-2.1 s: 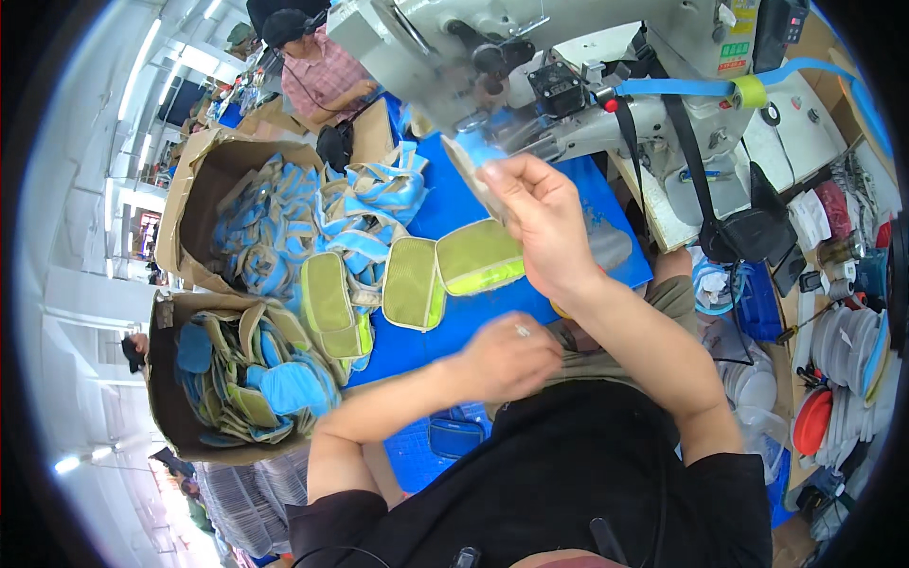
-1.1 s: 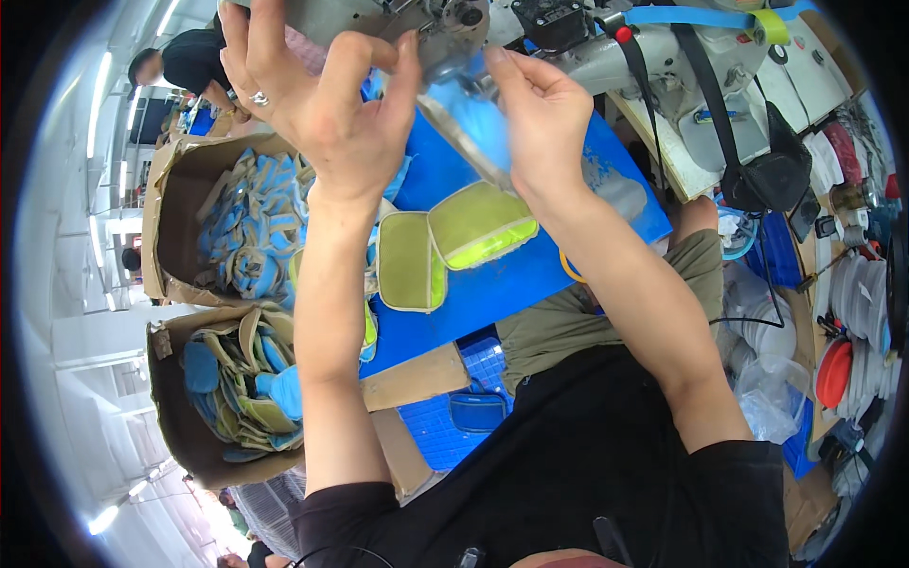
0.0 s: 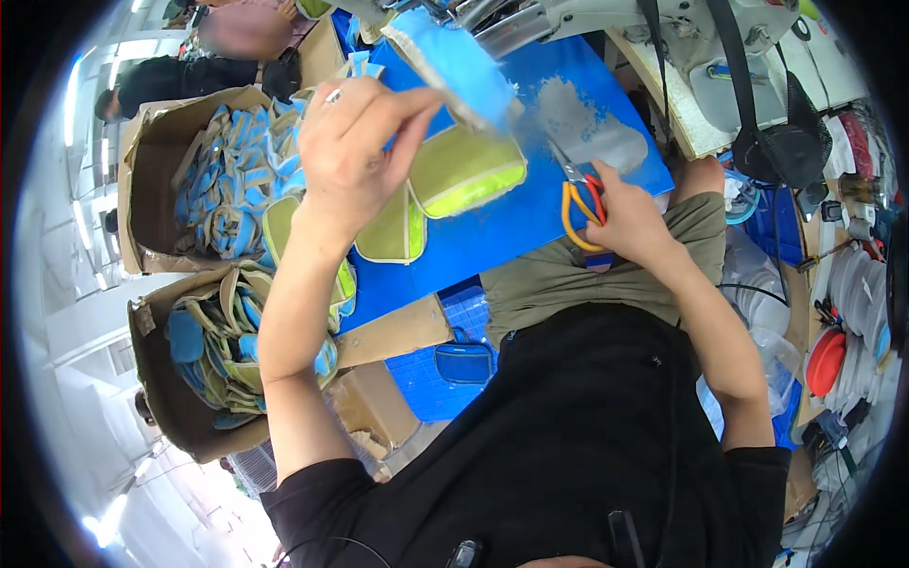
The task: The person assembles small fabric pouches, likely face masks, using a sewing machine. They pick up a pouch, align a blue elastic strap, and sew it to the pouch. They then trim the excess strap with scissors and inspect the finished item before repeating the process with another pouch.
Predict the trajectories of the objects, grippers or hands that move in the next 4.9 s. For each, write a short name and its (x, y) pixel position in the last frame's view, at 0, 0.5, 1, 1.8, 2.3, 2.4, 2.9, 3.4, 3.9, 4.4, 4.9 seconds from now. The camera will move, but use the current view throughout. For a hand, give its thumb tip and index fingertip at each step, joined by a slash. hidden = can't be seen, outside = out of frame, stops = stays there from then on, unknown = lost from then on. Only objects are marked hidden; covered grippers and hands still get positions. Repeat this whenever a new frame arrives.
scissors with red and yellow handles: (575, 185) (534, 228) (538, 225) (579, 155) stops
left hand: (424, 110)/(430, 99) (432, 152)/(435, 143) (442, 153)/(435, 145) (454, 32)/(447, 28) (452, 26)/(443, 26) (452, 25)/(442, 25) unknown
right hand: (598, 222)/(599, 170) (608, 232)/(494, 235) (592, 255)/(512, 241) (610, 191)/(600, 161) stops

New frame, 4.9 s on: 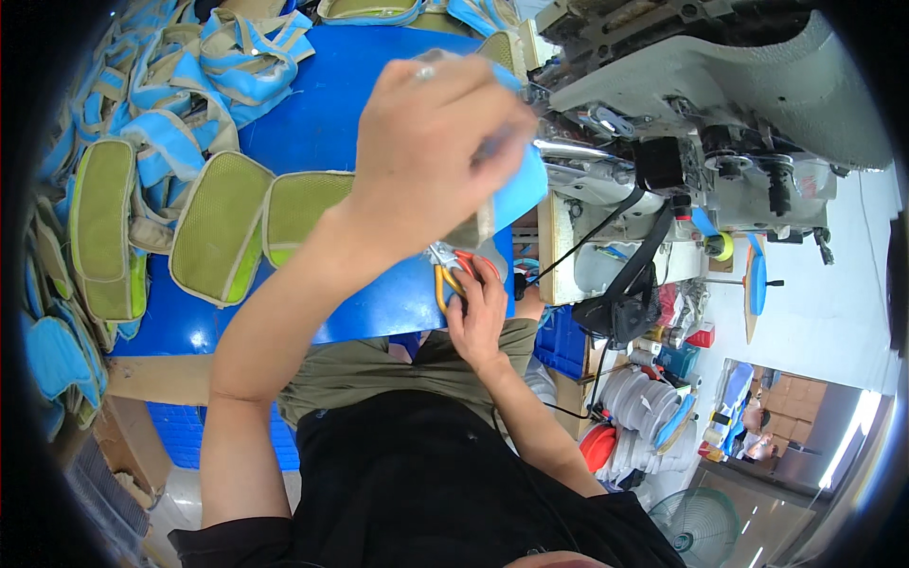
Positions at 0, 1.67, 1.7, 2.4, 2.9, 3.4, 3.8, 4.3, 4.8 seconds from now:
left hand: (511, 140)/(514, 136) (506, 123)/(515, 115) (506, 124)/(515, 115) (510, 123)/(515, 114) (503, 119)/(506, 119) (501, 114)/(506, 106) (511, 113)/(513, 102) (495, 168)/(522, 141) (635, 552)/(673, 554)
right hand: (458, 300)/(460, 273) (460, 300)/(462, 273) (460, 300)/(462, 273) (461, 300)/(461, 273) (458, 300)/(462, 272) (541, 152)/(561, 122) (535, 128)/(543, 111) (549, 153)/(552, 140) (610, 220)/(604, 212)

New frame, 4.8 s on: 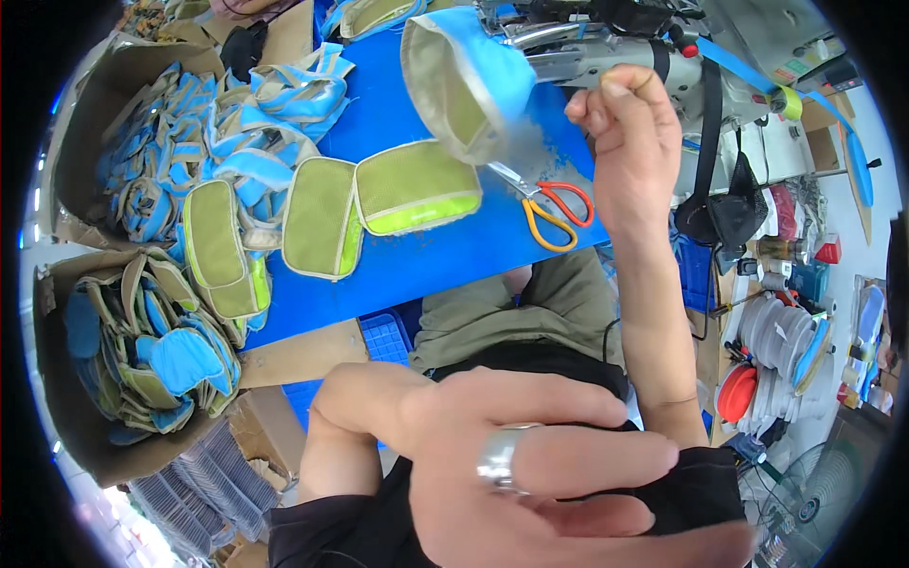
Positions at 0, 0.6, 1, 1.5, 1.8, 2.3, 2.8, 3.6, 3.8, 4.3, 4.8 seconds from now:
blue and khaki fabric loop: (476, 82) (476, 82) (471, 82) (461, 84) (421, 94) (401, 204) stops
green mesh pouch panel: (452, 102) (452, 102) (455, 98) (431, 83) (392, 103) (389, 170) stops
left hand: (685, 470)/(740, 483) (472, 47)/(473, 23) (400, 41)/(398, 59) (423, 94)/(432, 99) (443, 128)/(410, 78) (450, 56)/(456, 37) (440, 50)/(457, 47) (494, 57)/(485, 28) (473, 47)/(471, 35) (480, 85)/(482, 73) (472, 99)/(473, 65)
right hand: (612, 84)/(603, 78) (544, 82)/(547, 68) (495, 75)/(497, 86) (470, 86)/(467, 104) (427, 109)/(420, 131) (673, 110)/(702, 84) (688, 54)/(701, 27) unknown

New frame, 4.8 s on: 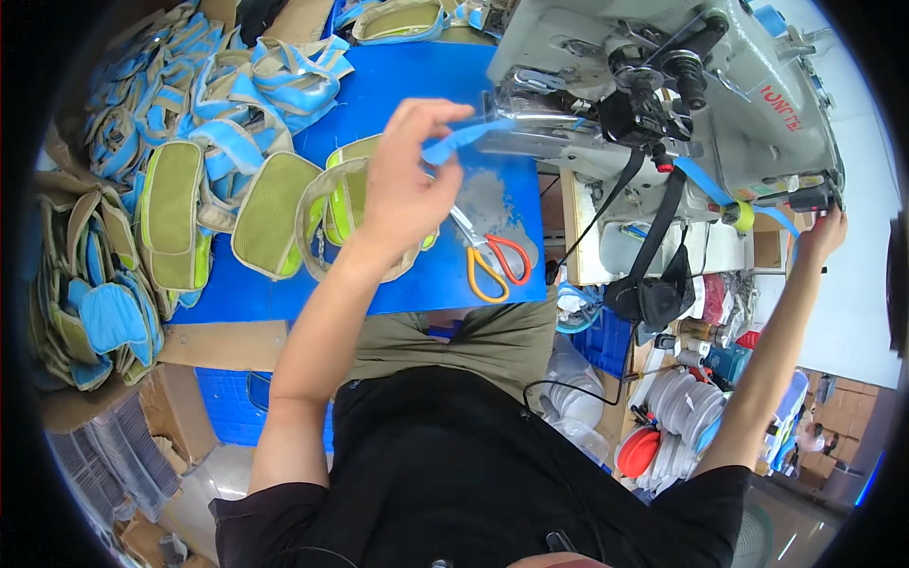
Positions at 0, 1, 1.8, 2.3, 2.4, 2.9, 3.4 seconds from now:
long blue binding tape: (702, 180) (688, 168) (679, 170) (681, 170) (681, 169) (678, 171) (680, 197)
left hand: (457, 151)/(470, 121) (460, 111)/(460, 116) (485, 129)/(474, 119) (495, 126)/(483, 126) (494, 127)/(480, 126) (486, 114)/(472, 106) (493, 126)/(470, 124)
right hand: (843, 203)/(837, 194) (664, 140)/(670, 127) (692, 174)/(707, 196) (696, 176)/(708, 197) (696, 178)/(710, 198) (688, 178)/(700, 199) (677, 233)/(682, 232)

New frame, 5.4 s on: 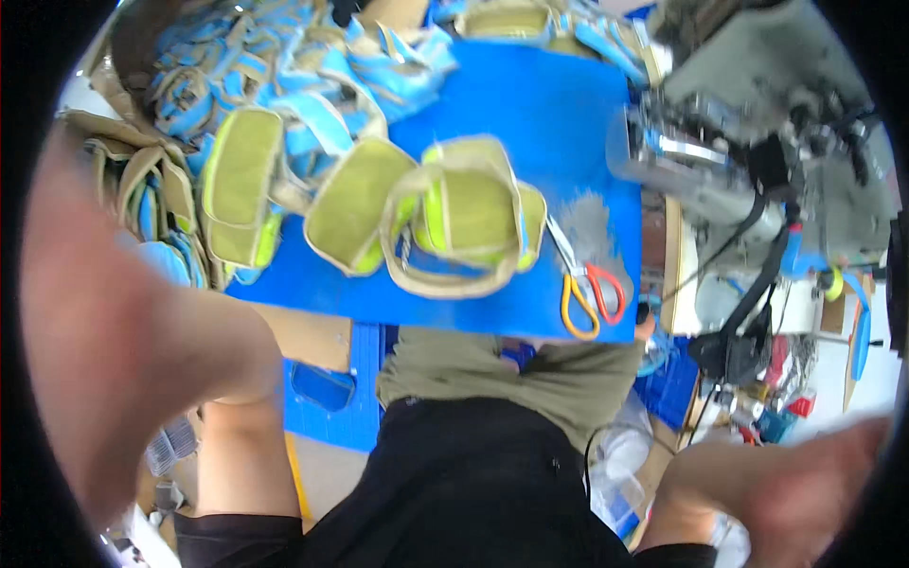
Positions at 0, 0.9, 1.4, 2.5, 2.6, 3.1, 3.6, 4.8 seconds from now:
blue and khaki fabric loop: (452, 227) (475, 252) (470, 247) (459, 273) (460, 272) (458, 270) (466, 280) (468, 310)
green mesh pouch panel: (469, 202) (469, 202) (469, 202) (469, 202) (469, 202) (469, 202) (469, 202) (523, 286)

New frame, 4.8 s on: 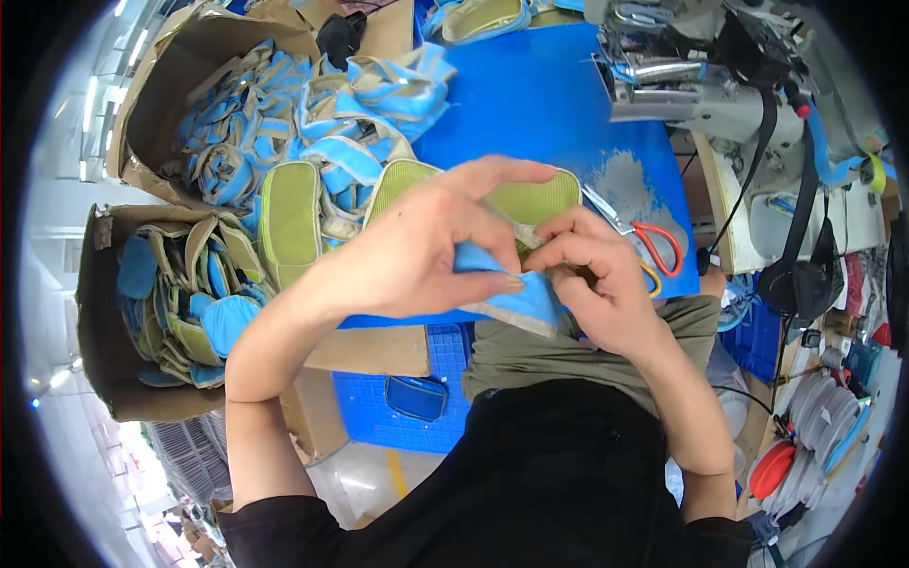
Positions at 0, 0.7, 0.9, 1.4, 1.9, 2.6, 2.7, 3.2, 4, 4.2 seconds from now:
blue and khaki fabric loop: (508, 293) (516, 295) (512, 299) (506, 306) (517, 322) (548, 225) (553, 213) (562, 142) (573, 123) (580, 131)
green mesh pouch panel: (547, 256) (567, 268) (559, 269) (543, 272) (544, 284) (633, 277) (635, 265) (615, 216) (618, 193) (626, 177)
left hand: (500, 288)/(507, 276) (504, 270)/(506, 259) (497, 266)/(492, 258) (483, 272)/(459, 270) (499, 280)/(471, 277) (563, 132)/(558, 109) (567, 119)/(565, 98) (568, 49)/(596, 27) (551, 112)/(545, 79) (575, 213)/(579, 183)
right hand: (558, 279)/(540, 275) (547, 289)/(565, 282) (550, 288)/(569, 285) (544, 293)/(574, 297) (555, 304)/(562, 300) (612, 186)/(591, 180) (616, 172)/(595, 168) (624, 107)/(605, 114) (627, 129)/(610, 124) (629, 175)/(614, 149)

